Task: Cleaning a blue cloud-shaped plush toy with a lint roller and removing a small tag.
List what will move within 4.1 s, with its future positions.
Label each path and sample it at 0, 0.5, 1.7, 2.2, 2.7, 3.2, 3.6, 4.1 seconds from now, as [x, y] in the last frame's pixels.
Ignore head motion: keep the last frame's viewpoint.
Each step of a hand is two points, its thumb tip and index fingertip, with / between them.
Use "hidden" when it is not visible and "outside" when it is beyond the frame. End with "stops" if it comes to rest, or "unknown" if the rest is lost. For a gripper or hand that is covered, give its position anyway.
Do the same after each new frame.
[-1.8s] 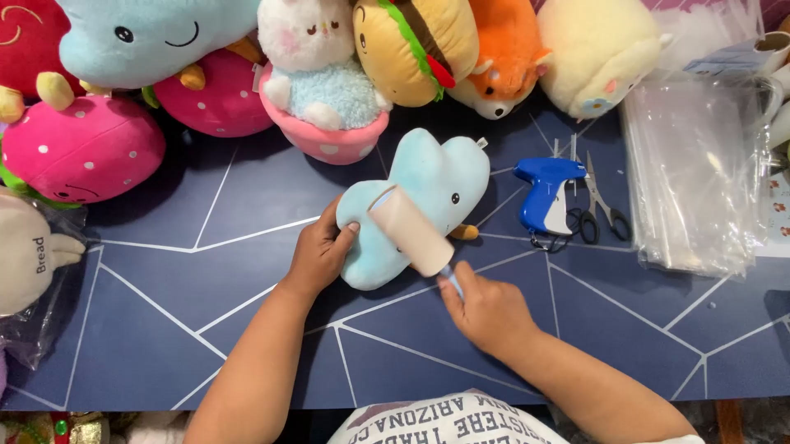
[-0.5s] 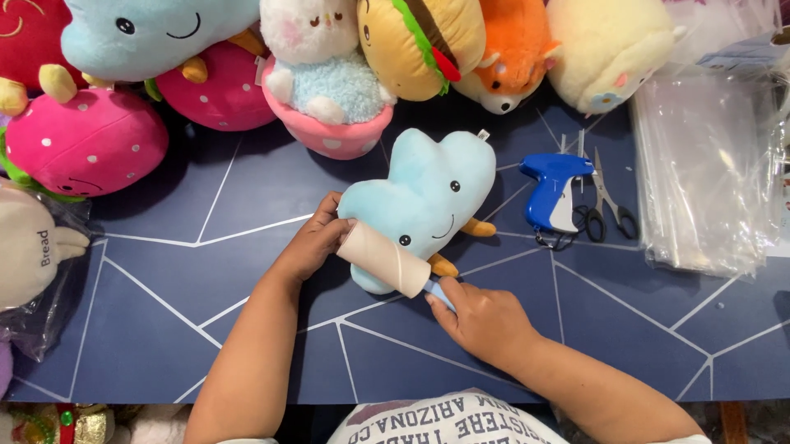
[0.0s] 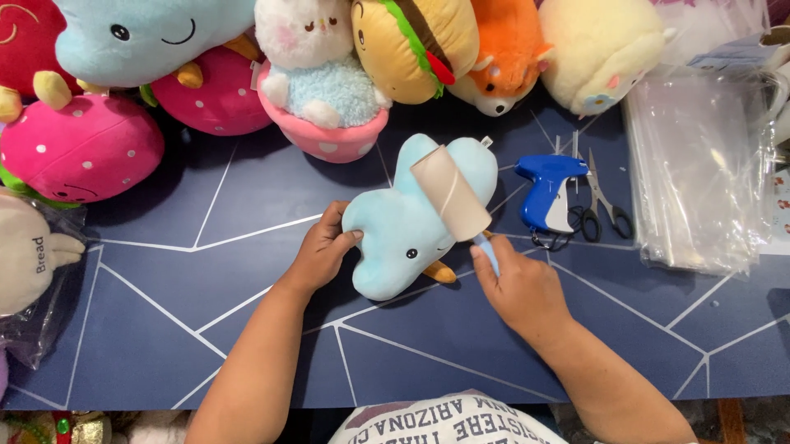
light blue cloud plush toy: [417, 220] [427, 227] [419, 227] [420, 224] [414, 218] [405, 212] [400, 225] [396, 222]
lint roller with blue handle: [451, 195] [424, 216] [481, 169] [394, 244] [365, 278] [360, 301] [427, 211] [463, 179]
left hand: [357, 230]/[362, 217] [363, 241]/[376, 219] [353, 236]/[364, 219] [340, 198]/[347, 219] [335, 202]/[335, 222] [323, 195]/[331, 214] [310, 198]/[347, 196] [352, 238]/[354, 197]
right hand: [475, 256]/[494, 263] [460, 271]/[479, 276] [494, 232]/[513, 243] [435, 295]/[451, 289] [417, 315]/[440, 315] [415, 323]/[433, 315] [454, 268]/[474, 269] [480, 237]/[498, 248]

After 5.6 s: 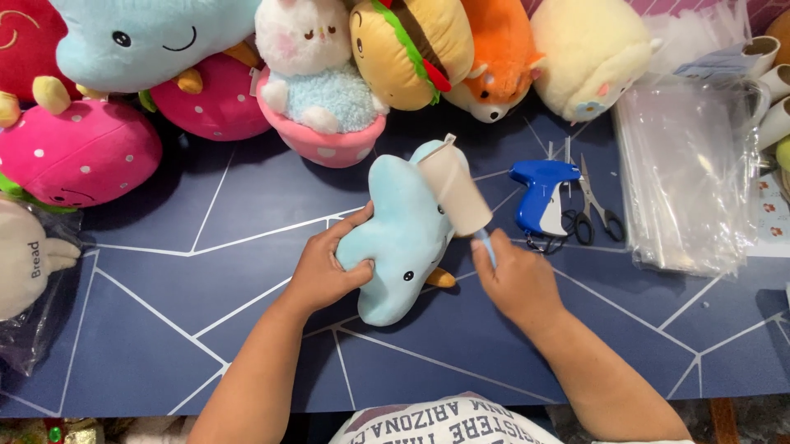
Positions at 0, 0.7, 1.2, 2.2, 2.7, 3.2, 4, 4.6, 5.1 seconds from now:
light blue cloud plush toy: [405, 229] [405, 223] [395, 218] [372, 241] [371, 252] [373, 248] [373, 249] [376, 248] [386, 239]
lint roller with blue handle: [454, 190] [394, 250] [381, 294] [414, 241] [442, 196] [427, 239] [434, 222] [428, 196] [370, 287]
left hand: [369, 269]/[371, 216] [359, 217]/[359, 203] [339, 196]/[346, 197] [317, 200]/[334, 201] [333, 216]/[347, 210] [335, 221]/[349, 211] [335, 224]/[350, 216] [321, 210]/[348, 207] [321, 207]/[353, 202]
right hand: [475, 249]/[492, 255] [438, 285]/[458, 286] [437, 277]/[458, 294] [481, 235]/[492, 263] [507, 217]/[516, 254] [494, 239]/[502, 272] [493, 227]/[496, 260] [491, 215]/[494, 246] [442, 271]/[459, 294]

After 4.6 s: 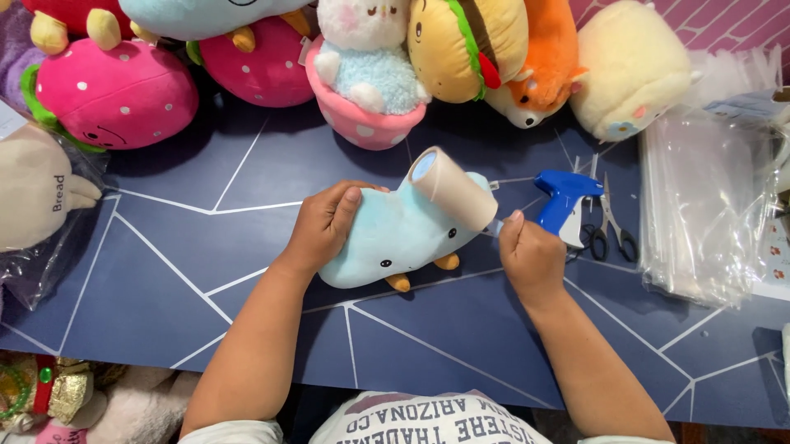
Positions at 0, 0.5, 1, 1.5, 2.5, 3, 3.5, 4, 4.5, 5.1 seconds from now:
light blue cloud plush toy: [405, 229] [417, 222] [411, 222] [406, 222] [410, 214] [400, 219] [430, 201] [443, 255] [412, 292] [417, 221]
lint roller with blue handle: [454, 190] [388, 270] [421, 226] [450, 197] [377, 277] [456, 193] [543, 156] [516, 155] [431, 209] [468, 187]
left hand: [359, 183]/[383, 186] [360, 181]/[389, 182] [357, 178]/[382, 183] [342, 172]/[365, 179] [340, 168]/[361, 178] [336, 168]/[357, 181] [368, 212]/[389, 200] [399, 245]/[382, 216] [419, 261]/[416, 231] [409, 234]/[372, 170]
right hand: [516, 216]/[512, 248] [463, 263]/[474, 289] [489, 233]/[492, 264] [511, 215]/[510, 242] [448, 262]/[463, 283] [515, 215]/[516, 248] [563, 197]/[526, 237] [511, 208]/[513, 235] [463, 245]/[467, 243] [494, 240]/[504, 233]

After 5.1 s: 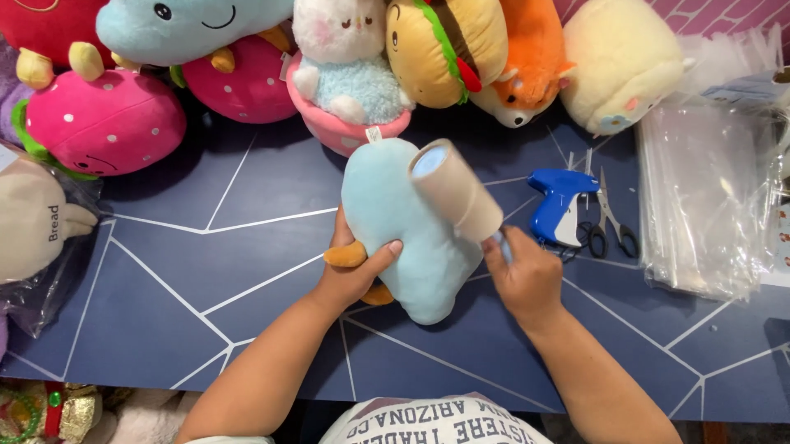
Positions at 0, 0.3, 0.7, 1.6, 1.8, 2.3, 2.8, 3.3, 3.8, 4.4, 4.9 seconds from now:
light blue cloud plush toy: [405, 229] [409, 226] [416, 234] [375, 205] [368, 198] [346, 200] [341, 198] [354, 197] [359, 205] [379, 209] [388, 224]
lint roller with blue handle: [457, 191] [407, 246] [438, 209] [432, 201] [392, 250] [426, 210] [421, 219] [389, 267] [421, 212] [440, 197] [478, 195]
left hand: [397, 243]/[357, 181] [399, 246]/[353, 181] [403, 250]/[356, 182] [355, 203]/[320, 174] [350, 203]/[321, 173] [314, 220]/[303, 197] [302, 212]/[298, 197] [312, 209]/[311, 187] [329, 215]/[318, 177] [354, 220]/[331, 175] [321, 190]/[324, 178]
right hand: [485, 244]/[496, 236] [455, 267]/[472, 257] [468, 257]/[486, 248] [459, 249]/[477, 257] [437, 278]/[460, 282] [458, 252]/[476, 263] [453, 255]/[473, 266] [432, 282]/[459, 289] [451, 253]/[469, 259] [437, 258]/[465, 253] [456, 251]/[488, 246]

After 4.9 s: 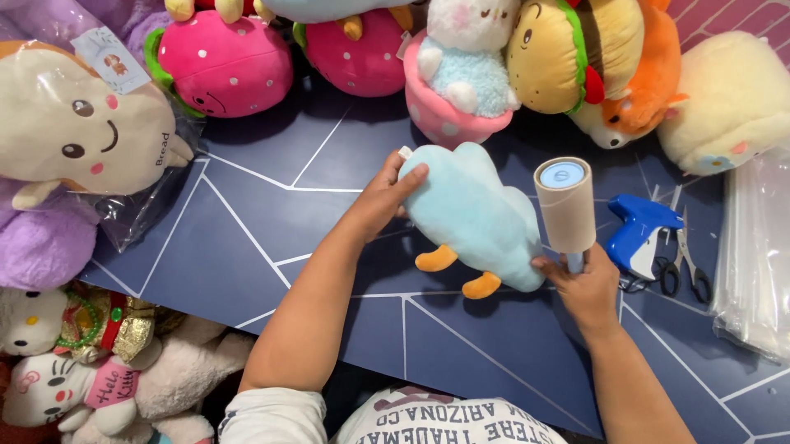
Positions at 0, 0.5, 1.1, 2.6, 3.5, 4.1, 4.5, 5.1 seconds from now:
light blue cloud plush toy: [472, 216] [459, 241] [454, 257] [451, 227] [451, 226] [447, 230] [447, 231] [450, 225]
lint roller with blue handle: [565, 206] [543, 210] [496, 221] [466, 262] [456, 270] [504, 204] [511, 204] [446, 275]
left hand: [425, 168]/[421, 158] [399, 273]/[401, 215] [427, 257]/[430, 226] [417, 238]/[420, 208] stops
right hand: [530, 257]/[564, 259] [526, 254]/[554, 259] [524, 273]/[529, 258] [501, 289]/[516, 284] [495, 294]/[516, 297] [523, 258]/[539, 270] [527, 256]/[545, 270] [486, 300]/[509, 307]

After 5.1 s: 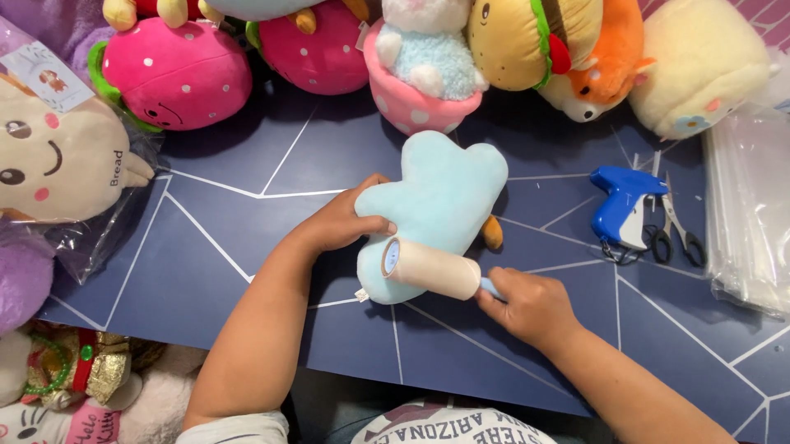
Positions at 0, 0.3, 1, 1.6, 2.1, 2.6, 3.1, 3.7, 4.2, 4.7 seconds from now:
lint roller with blue handle: [432, 269] [449, 245] [481, 196] [449, 242] [438, 254] [446, 242] [474, 201] [464, 219] [436, 253] [421, 275]
right hand: [477, 290]/[501, 294] [489, 277]/[509, 282] [511, 245]/[528, 256] [487, 278]/[506, 285] [481, 284]/[504, 290] [487, 272]/[507, 281] [504, 249]/[522, 258] [494, 264]/[512, 272] [480, 283]/[501, 290] [472, 296]/[491, 301]

